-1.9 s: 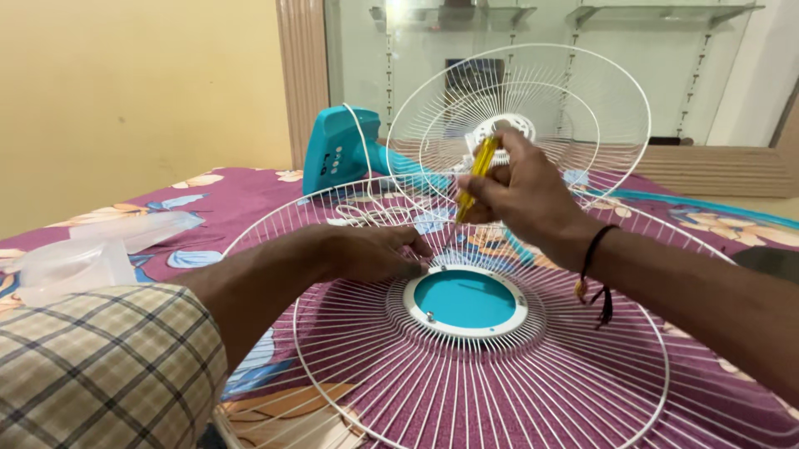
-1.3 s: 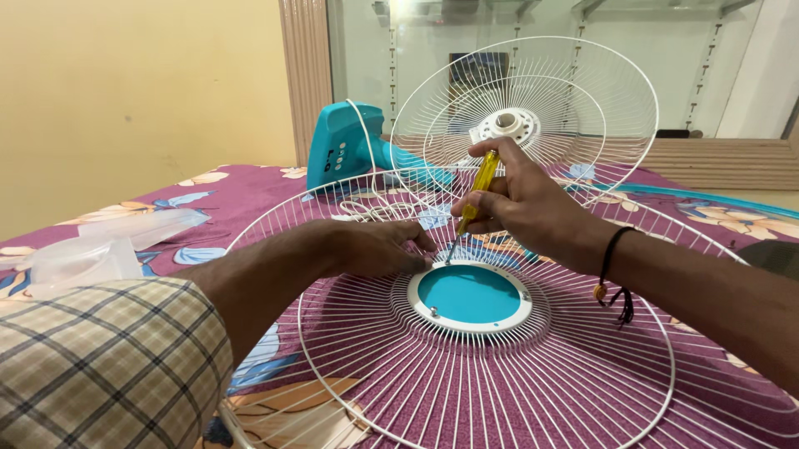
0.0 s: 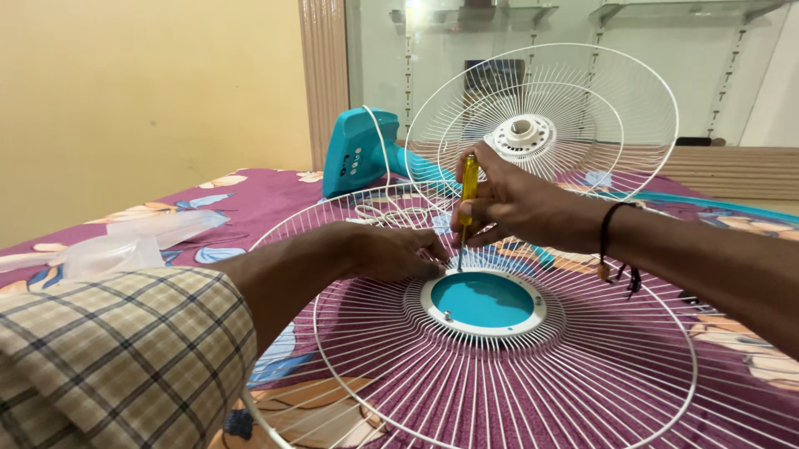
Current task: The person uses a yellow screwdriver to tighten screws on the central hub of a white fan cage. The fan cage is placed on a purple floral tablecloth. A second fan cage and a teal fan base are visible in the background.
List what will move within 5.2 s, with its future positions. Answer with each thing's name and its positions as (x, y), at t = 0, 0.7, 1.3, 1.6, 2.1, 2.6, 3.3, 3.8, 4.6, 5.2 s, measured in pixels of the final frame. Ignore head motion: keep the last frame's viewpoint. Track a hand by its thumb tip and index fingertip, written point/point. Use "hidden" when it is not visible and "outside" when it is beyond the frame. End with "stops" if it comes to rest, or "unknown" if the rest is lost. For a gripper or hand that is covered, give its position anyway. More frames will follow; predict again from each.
yellow screwdriver: (467, 202) (467, 202) (467, 203) (467, 202) (470, 203) (475, 201) (487, 209) (473, 207) (480, 207) (472, 208)
right hand: (462, 204)/(451, 174) (458, 204)/(465, 174) (455, 205)/(468, 176) (449, 206)/(467, 170) (450, 204)/(477, 176) (458, 206)/(483, 176) (476, 205)/(477, 192) (457, 208)/(466, 189) (468, 203)/(473, 186) (463, 208)/(468, 190)

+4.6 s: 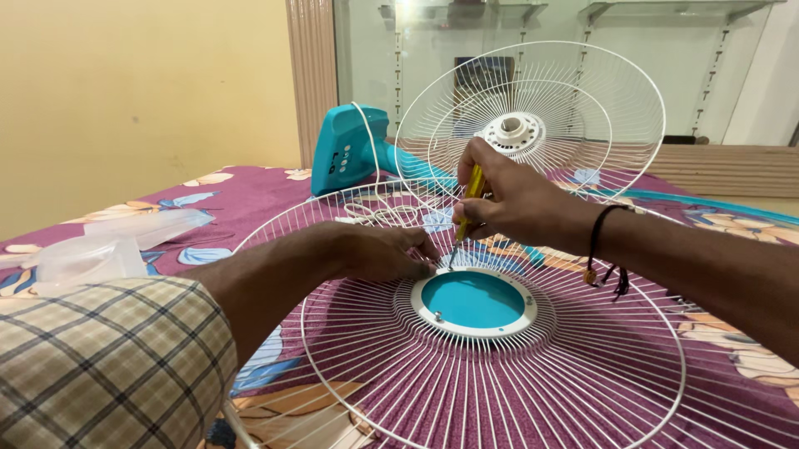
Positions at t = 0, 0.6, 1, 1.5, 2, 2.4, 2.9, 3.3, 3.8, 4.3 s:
yellow screwdriver: (469, 206) (462, 208) (454, 209) (453, 209) (466, 215) (471, 205) (469, 206) (464, 207) (467, 208) (474, 206)
right hand: (458, 202)/(463, 184) (453, 207)/(458, 189) (441, 211)/(446, 191) (440, 209)/(444, 191) (449, 208)/(462, 183) (452, 208)/(466, 164) (457, 200)/(453, 172) (456, 200)/(450, 178) (458, 200)/(463, 181) (463, 200)/(473, 179)

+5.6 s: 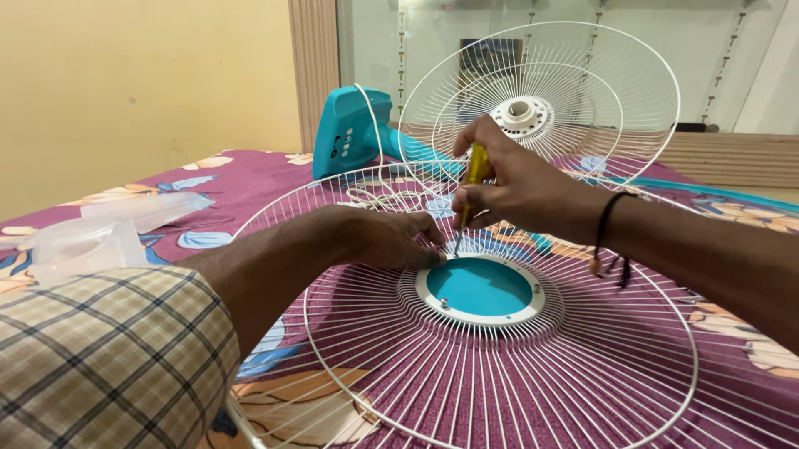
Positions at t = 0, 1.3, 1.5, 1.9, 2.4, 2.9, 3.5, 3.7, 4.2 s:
yellow screwdriver: (472, 190) (467, 184) (486, 188) (534, 173) (557, 189) (570, 183) (573, 169) (571, 174) (555, 187)
white fan cage with teal hub: (481, 287) (477, 285) (477, 286) (475, 285) (464, 277) (457, 270) stops
left hand: (443, 262)/(437, 244) (440, 261)/(434, 246) (442, 262)/(436, 246) (445, 271)/(437, 244) (434, 262)/(427, 235) (447, 249)/(434, 229) (498, 296)/(475, 238) (473, 236)/(466, 237) (451, 241)/(456, 232)
right hand: (462, 188)/(459, 158) (443, 188)/(464, 149) (464, 184)/(490, 160) (514, 164)/(539, 134) (537, 173)/(554, 161) (558, 169)/(577, 147) (565, 158)/(578, 139) (559, 167)/(573, 139) (547, 183)/(551, 145)

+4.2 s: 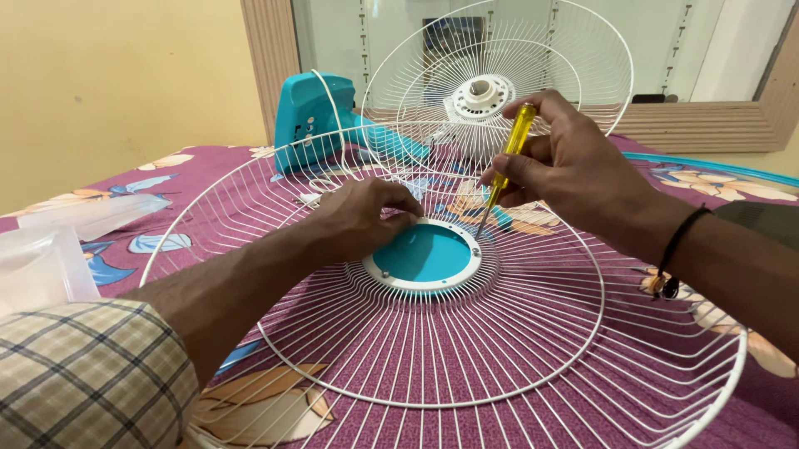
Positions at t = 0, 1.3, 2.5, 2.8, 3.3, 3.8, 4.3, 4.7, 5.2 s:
yellow screwdriver: (508, 162) (493, 174) (491, 172) (498, 173) (493, 173) (492, 177) (499, 176) (490, 173) (500, 177)
left hand: (412, 224)/(418, 215) (411, 236)/(417, 227) (407, 231)/(416, 227) (407, 231)/(416, 225) (408, 233)/(417, 224) (409, 231)/(419, 224) (409, 228)/(418, 223) (410, 229)/(419, 223) (446, 253)/(435, 222)
right hand: (498, 158)/(502, 120) (486, 170)/(470, 116) (468, 174)/(488, 132) (474, 168)/(502, 141) (500, 135)/(481, 120) (479, 159)/(490, 151) (503, 125)/(494, 147) (489, 148)/(475, 144) (480, 163)/(501, 159)

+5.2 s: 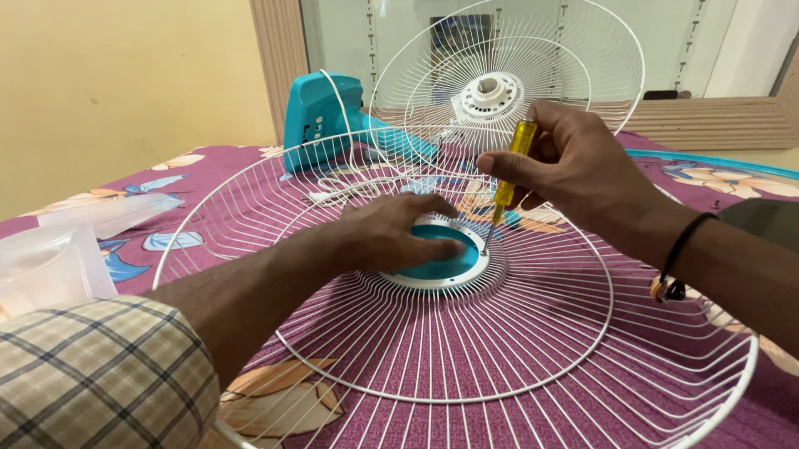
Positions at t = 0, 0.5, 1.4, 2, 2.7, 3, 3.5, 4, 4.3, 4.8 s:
yellow screwdriver: (509, 178) (519, 157) (508, 175) (503, 175) (504, 173) (505, 173) (501, 175) (498, 177) (502, 177) (508, 178)
left hand: (455, 254)/(443, 223) (474, 268)/(466, 240) (479, 267)/(469, 238) stops
right hand: (489, 164)/(510, 160) (511, 131)/(515, 135) (501, 150)/(500, 151) (500, 151)/(490, 147) (500, 147)/(490, 141) (501, 151)/(489, 140) (496, 155)/(484, 133) (473, 168)/(502, 148) (475, 160)/(509, 158) (483, 160)/(517, 164)

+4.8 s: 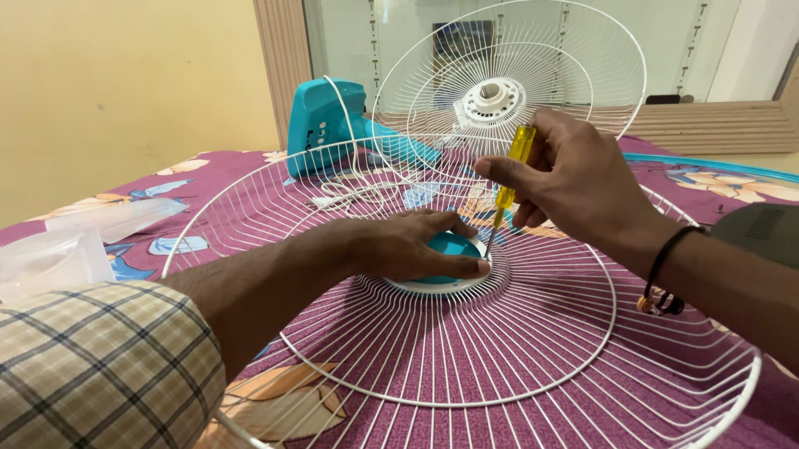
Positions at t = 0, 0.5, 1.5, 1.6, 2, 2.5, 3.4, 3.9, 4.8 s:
yellow screwdriver: (511, 182) (518, 169) (503, 180) (498, 178) (492, 177) (490, 181) (496, 178) (492, 180) (483, 181)
right hand: (486, 164)/(520, 168) (517, 144)/(512, 118) (486, 164)/(506, 145) (482, 169)/(500, 148) (480, 185)/(471, 86) (489, 153)/(464, 136) (473, 149)/(502, 147) (490, 135)/(458, 122) (472, 154)/(459, 143)

